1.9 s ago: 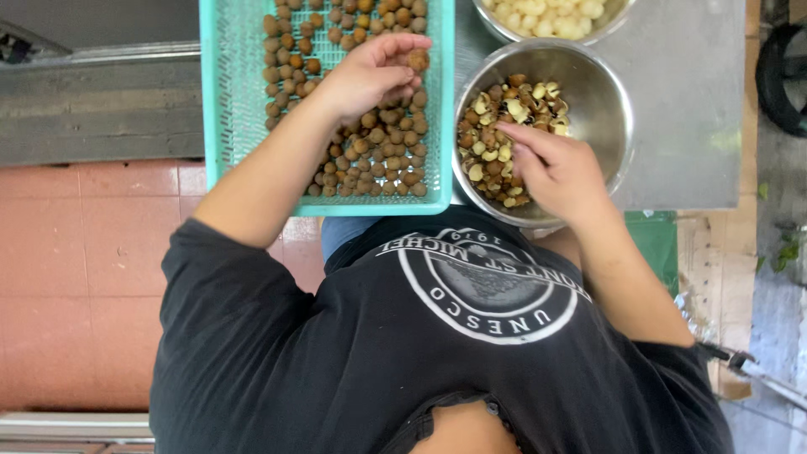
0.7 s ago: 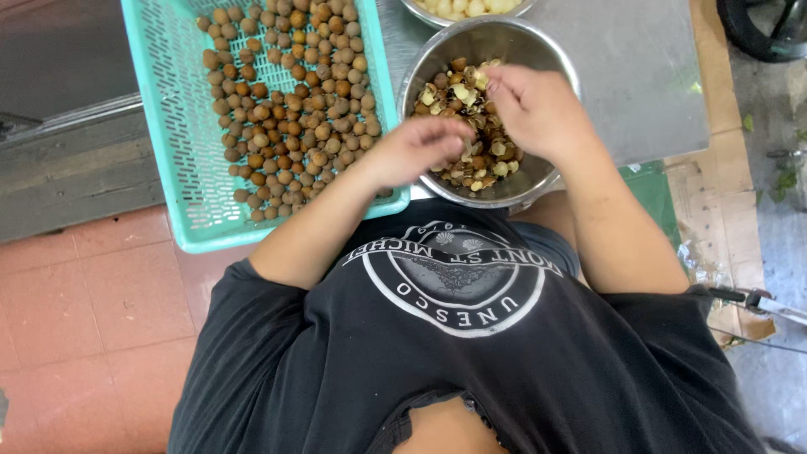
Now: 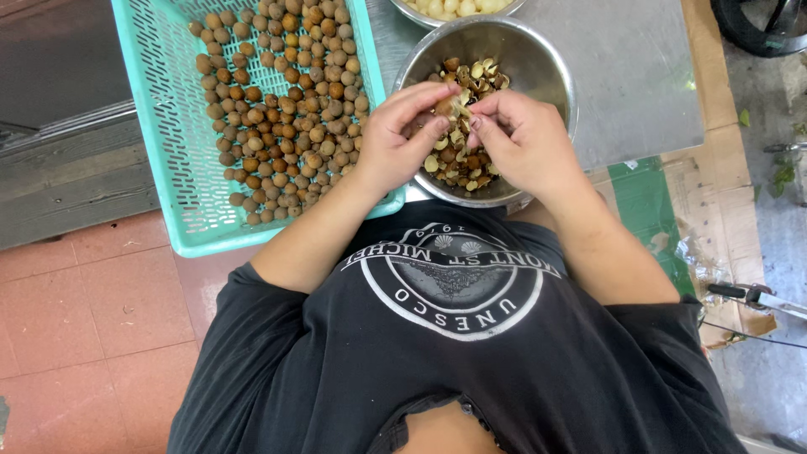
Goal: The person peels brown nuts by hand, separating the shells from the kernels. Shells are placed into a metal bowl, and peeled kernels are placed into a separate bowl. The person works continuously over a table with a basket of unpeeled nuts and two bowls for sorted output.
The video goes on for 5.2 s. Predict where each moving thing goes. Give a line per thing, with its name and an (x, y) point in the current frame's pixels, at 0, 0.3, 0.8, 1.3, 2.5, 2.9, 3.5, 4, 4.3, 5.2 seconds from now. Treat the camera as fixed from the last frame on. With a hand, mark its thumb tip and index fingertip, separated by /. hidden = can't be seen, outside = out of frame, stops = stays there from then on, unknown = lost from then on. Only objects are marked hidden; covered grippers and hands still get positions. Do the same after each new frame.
thin wooden pick: (480, 122) (463, 118) (467, 125) (581, 151) (473, 106) (468, 101) (487, 100) (493, 99) (489, 99) (541, 142)
round brown longan: (449, 108) (445, 113) (444, 120) (439, 135) (452, 104) (454, 102) (454, 103) (450, 106) (448, 102) (443, 107)
left hand: (444, 123)/(452, 88) (442, 122)/(452, 97) (435, 111)/(442, 115) (434, 102)/(446, 146) (444, 116)/(453, 88) (444, 117)/(451, 98) (441, 114)/(447, 93) (436, 102)/(450, 86) (428, 92)/(445, 78) (435, 107)/(439, 97)
right hand: (477, 118)/(471, 115) (470, 126)/(471, 119) (464, 132)/(475, 128) (458, 146)/(472, 145) (462, 114)/(462, 99) (462, 109)/(466, 99) (468, 110)/(467, 87) (470, 98)/(470, 98) (474, 100)/(475, 99) (464, 123)/(437, 91)

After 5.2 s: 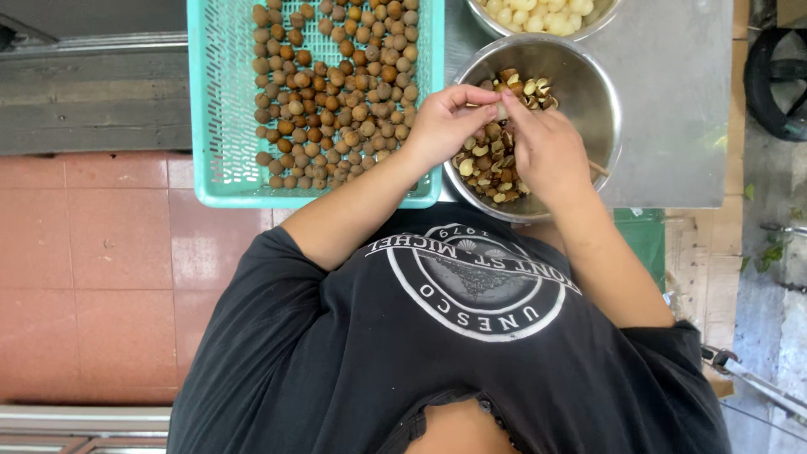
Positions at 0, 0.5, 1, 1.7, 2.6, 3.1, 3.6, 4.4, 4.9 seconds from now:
thin wooden pick: (595, 166) (587, 92) (580, 29) (562, 173) (554, 169) (572, 178) (559, 186) (563, 190) (542, 178)
round brown longan: (501, 110) (519, 82) hidden hidden hidden hidden hidden hidden hidden
left hand: (490, 108)/(496, 98) (491, 91)/(499, 85) (393, 57)/(400, 46) (348, 52)/(323, 38) (376, 85)/(368, 81) (398, 82)/(400, 46) outside (342, 84)/(341, 47) (308, 1)/outside
right hand: (520, 131)/(503, 92) (544, 98)/(538, 65) (588, 39)/(578, 22) (558, 152)/(552, 124) (552, 177)/(542, 154) (567, 195)/(560, 171) (557, 202)/(550, 177) (560, 202)/(554, 180) (541, 194)/(531, 171)

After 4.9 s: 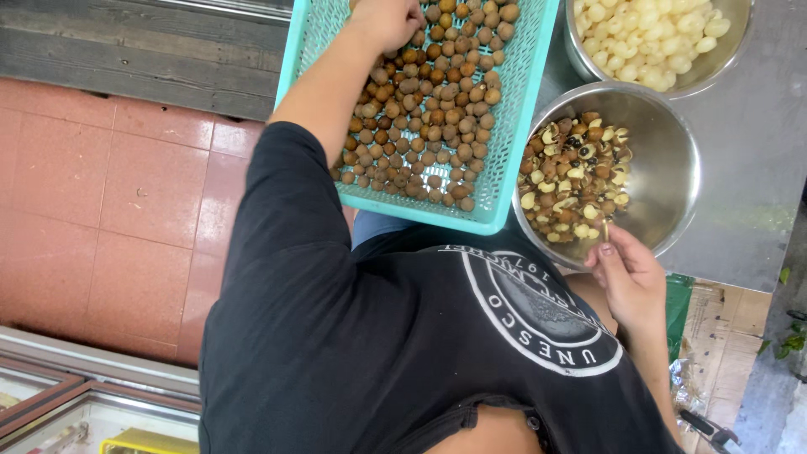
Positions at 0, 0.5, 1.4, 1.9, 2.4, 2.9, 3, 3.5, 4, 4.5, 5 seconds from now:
thin wooden pick: (607, 235) (603, 239) (586, 225) (622, 240) (668, 259) (727, 283) (719, 277) (665, 156) (609, 177) (610, 176) (691, 279)
round brown longan: hidden hidden (483, 53) (593, 149) (597, 164) (591, 168) (588, 169) (591, 161) (594, 153) (597, 156) (554, 179)
left hand: (415, 15)/(417, 14) (434, 27)/(436, 22) (486, 49)/(495, 35) (579, 140)/(606, 123) (578, 154)/(598, 152) (577, 165)/(593, 161) (578, 168)/(592, 163) (574, 198)/(572, 205) (585, 155)/(610, 139) (593, 165)/(612, 141) (578, 158)/(541, 187)
right hand: (603, 249)/(596, 225) (599, 252)/(594, 229) (587, 237)/(584, 215) (622, 197)/(634, 155) (624, 201)/(626, 159) (614, 205)/(615, 162) (610, 203)/(610, 162) (664, 165)/(664, 142) (610, 192)/(609, 181) (612, 182)/(610, 175) (591, 203)/(605, 204)

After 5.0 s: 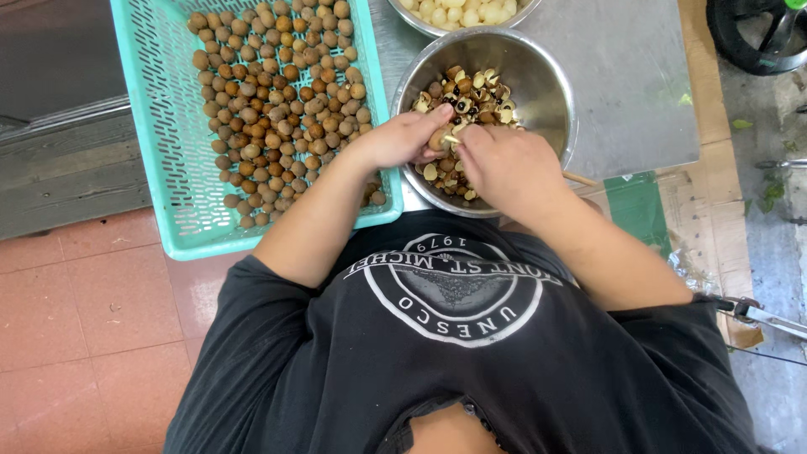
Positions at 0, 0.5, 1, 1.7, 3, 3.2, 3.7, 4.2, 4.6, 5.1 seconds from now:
thin wooden pick: (570, 177) (588, 165) (560, 171) (530, 177) (501, 109) (496, 98) (510, 87) (476, 109) (471, 103) (484, 101)
round brown longan: (441, 137) (457, 122) (457, 133) (446, 115) (464, 118) (464, 116) (455, 98) (455, 108) stops
left hand: (450, 110)/(437, 149) (452, 124)/(457, 113) (452, 130)/(446, 149) (442, 93)/(441, 138) (454, 125)/(461, 102) (454, 119)/(464, 100) (445, 109)/(451, 86) (443, 110)/(453, 91) (439, 103)/(451, 92) (445, 105)/(445, 99)
right hand: (460, 148)/(472, 143) (477, 134)/(490, 133) (470, 147)/(473, 151) (486, 128)/(476, 144) (473, 110)/(480, 102) (480, 100)/(483, 100) (477, 92)/(488, 74) (464, 110)/(469, 95) (462, 111)/(471, 97) (454, 115)/(461, 104)

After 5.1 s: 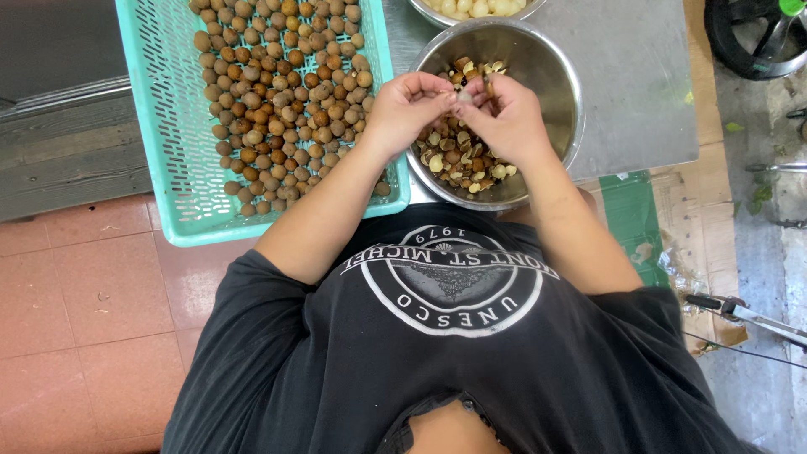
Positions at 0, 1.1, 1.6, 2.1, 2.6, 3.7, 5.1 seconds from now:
round brown longan: hidden hidden hidden hidden hidden (376, 92) (455, 115)
left hand: (449, 94)/(449, 88) (443, 100)/(450, 60) (462, 102)/(449, 77) (451, 105)/(451, 74) (382, 108)/(377, 70) (361, 90)/(376, 81) (448, 117)/(466, 112)

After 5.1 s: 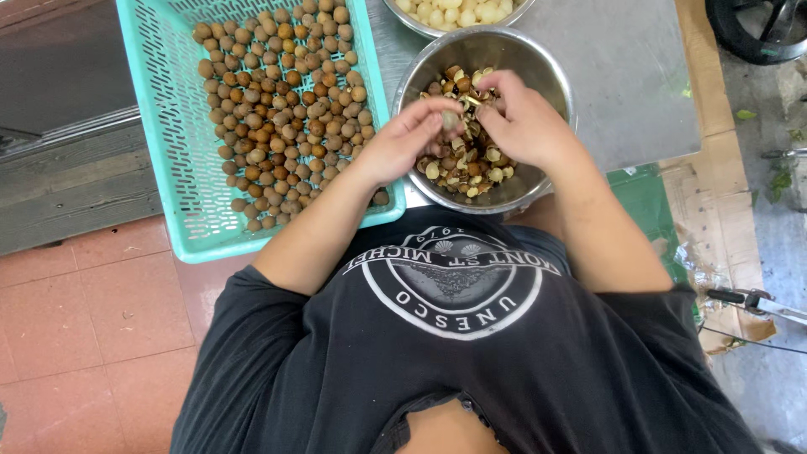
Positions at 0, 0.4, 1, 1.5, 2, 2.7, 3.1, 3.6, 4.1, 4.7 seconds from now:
thin wooden pick: (475, 102) (461, 113) (562, 169) (554, 152) (564, 147) (495, 159) hidden hidden hidden (457, 138)
round brown longan: (449, 120) (439, 105) (443, 120) (437, 112) (437, 112) (433, 95) (490, 106) (464, 106) (458, 119) (447, 134)
left hand: (441, 122)/(459, 116) (433, 109)/(444, 82) (436, 100)/(441, 120) (434, 123)/(436, 108) (436, 104)/(426, 130) (426, 74)/(444, 107) (477, 112)/(480, 119) (445, 114)/(445, 119) (444, 127)/(442, 132) (444, 133)/(436, 137)
right hand: (483, 112)/(483, 92) (468, 122)/(462, 115) (457, 133)/(466, 127) (458, 130)/(462, 126) (472, 130)/(476, 132) (450, 101)/(446, 114) (488, 111)/(483, 111) (458, 118)/(458, 111) (451, 138)/(457, 135) (442, 142)/(445, 140)

